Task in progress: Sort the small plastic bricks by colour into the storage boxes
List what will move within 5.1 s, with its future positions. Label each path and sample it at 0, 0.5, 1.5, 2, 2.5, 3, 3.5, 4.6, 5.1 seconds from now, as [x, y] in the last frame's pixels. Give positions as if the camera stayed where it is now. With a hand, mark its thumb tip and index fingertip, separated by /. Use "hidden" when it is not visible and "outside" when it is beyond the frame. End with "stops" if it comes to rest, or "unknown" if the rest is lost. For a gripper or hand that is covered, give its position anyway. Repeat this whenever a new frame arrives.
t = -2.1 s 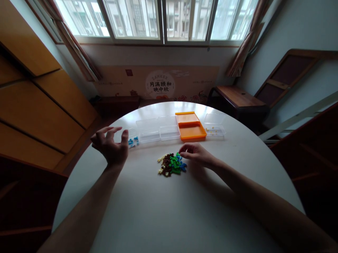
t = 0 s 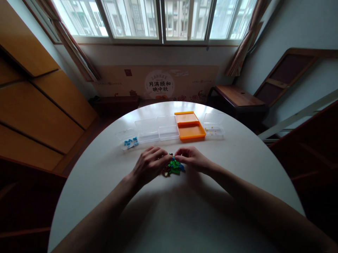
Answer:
small blue brick: [174, 157] [130, 139] hidden hidden hidden hidden hidden hidden hidden
small blue brick: hidden hidden hidden [171, 158] [162, 156] [126, 139] hidden hidden hidden
left hand: [171, 161]/[173, 160] [129, 139]/[129, 140] [159, 156]/[158, 156] [169, 162]/[170, 162] [160, 158]/[160, 158] [124, 140]/[124, 141] [135, 140]/[134, 141] [169, 162]/[171, 159] [169, 162]/[170, 160]
right hand: [174, 159]/[175, 161] [181, 155]/[180, 156] [178, 157]/[178, 159] [171, 161]/[173, 162] [176, 161]/[177, 161] [181, 171]/[179, 170] [177, 161]/[176, 162] [173, 154]/[175, 159] [172, 161]/[171, 162]

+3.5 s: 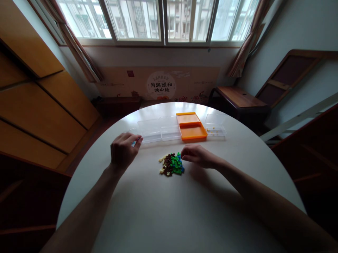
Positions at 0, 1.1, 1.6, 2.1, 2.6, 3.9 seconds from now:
small blue brick: [182, 157] [178, 153] [177, 155] [171, 152] hidden hidden
left hand: [142, 138]/[141, 139] [175, 159]/[177, 156] [176, 159]/[177, 157] [169, 155]/[171, 154] [135, 136]/[133, 134] [154, 142]/[153, 142]
right hand: [182, 159]/[181, 159] [180, 151]/[181, 156] [178, 158]/[177, 160] [179, 155]/[178, 156] [185, 156]/[183, 156] [184, 157]/[180, 156]

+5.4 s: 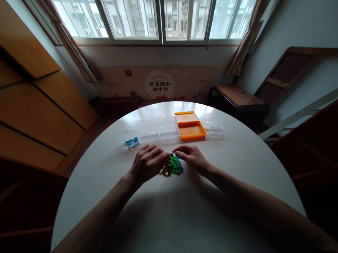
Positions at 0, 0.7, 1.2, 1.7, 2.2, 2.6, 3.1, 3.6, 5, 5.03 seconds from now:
small blue brick: [171, 155] [127, 133] hidden hidden hidden hidden hidden hidden hidden hidden
small blue brick: hidden hidden hidden [173, 156] [171, 154] [131, 135] hidden hidden hidden hidden
small green brick: hidden hidden hidden hidden hidden [181, 153] [181, 153] [179, 152] [147, 138] [147, 138]
left hand: [168, 157]/[168, 157] [125, 135]/[125, 135] [136, 138]/[136, 138] [171, 160]/[173, 159] [167, 156]/[167, 156] [131, 137]/[130, 137] [131, 137]/[130, 137] [159, 151]/[159, 150] [145, 137]/[144, 135] [146, 138]/[144, 136]
right hand: [175, 153]/[173, 153] [184, 158]/[179, 158] [182, 156]/[180, 158] [174, 157]/[174, 156] [175, 154]/[174, 154] [187, 154]/[182, 151] [184, 156]/[183, 156] [181, 154]/[179, 156] [181, 154]/[178, 153] [181, 155]/[178, 153]

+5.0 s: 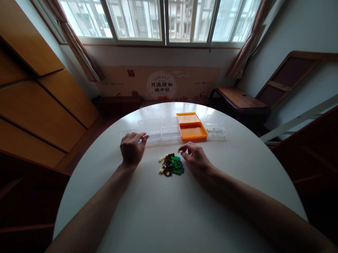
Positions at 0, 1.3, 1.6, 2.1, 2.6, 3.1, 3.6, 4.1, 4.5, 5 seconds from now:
small green brick: hidden hidden hidden [171, 154] [152, 135] [147, 136] [147, 136] [147, 136] [147, 136] hidden
tiny green brick: hidden hidden hidden hidden hidden hidden hidden [172, 154] [167, 147] [151, 139]
left hand: [147, 136]/[146, 134] [165, 153]/[166, 154] [167, 156]/[168, 155] [169, 157]/[171, 156] [151, 137]/[151, 136] [148, 137]/[147, 134] [160, 149]/[162, 146] [170, 155]/[172, 154] [165, 148]/[166, 148] [148, 136]/[148, 134]
right hand: [182, 154]/[178, 152] [175, 159]/[172, 160] [175, 154]/[173, 155] [172, 154]/[173, 154] [173, 152]/[172, 151] [180, 155]/[175, 154] [179, 159]/[175, 159] [172, 153]/[174, 155] [174, 152]/[172, 153] [177, 153]/[174, 152]

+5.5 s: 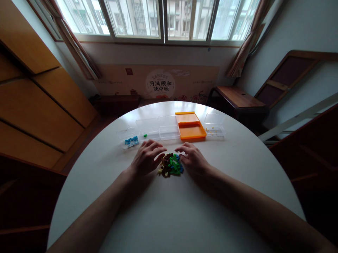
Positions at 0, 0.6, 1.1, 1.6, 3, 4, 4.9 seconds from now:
long brown brick: hidden [171, 155] [174, 150] [197, 132] stops
small brown brick: hidden hidden hidden hidden hidden [174, 155] [196, 134]
left hand: [164, 154]/[167, 152] [167, 156]/[171, 157] [170, 154]/[169, 153] [165, 155]/[165, 157] [167, 157]/[168, 158] [171, 158]/[174, 156] [162, 158]/[166, 159]
right hand: [181, 156]/[174, 152] [175, 157]/[171, 157] [178, 150]/[176, 151] [199, 129]/[198, 130] [186, 143]/[185, 146] [175, 156]/[173, 156] [197, 135]/[194, 135]

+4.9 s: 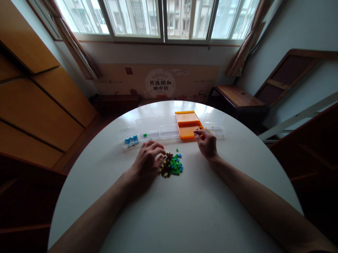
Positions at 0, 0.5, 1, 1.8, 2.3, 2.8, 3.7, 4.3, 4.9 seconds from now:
small brown brick: [195, 132] [202, 128] [202, 128] [202, 128] [202, 128] [202, 128] [202, 128] [202, 128] hidden
small brown brick: hidden hidden hidden hidden hidden hidden [173, 152] [189, 134] [197, 130]
left hand: [162, 156]/[165, 156] [166, 155]/[167, 156] [168, 151]/[168, 153] [170, 155]/[171, 152] [165, 153]/[169, 151] [167, 154]/[169, 155] [171, 154]/[173, 153] [172, 156]/[172, 155] [163, 154]/[169, 154]
right hand: [196, 133]/[193, 133] [192, 136]/[189, 136] [183, 143]/[181, 144] [199, 129]/[197, 130] [198, 132]/[196, 131] [193, 136]/[191, 136] [174, 153]/[172, 154] [191, 135]/[189, 136] [199, 131]/[196, 132]

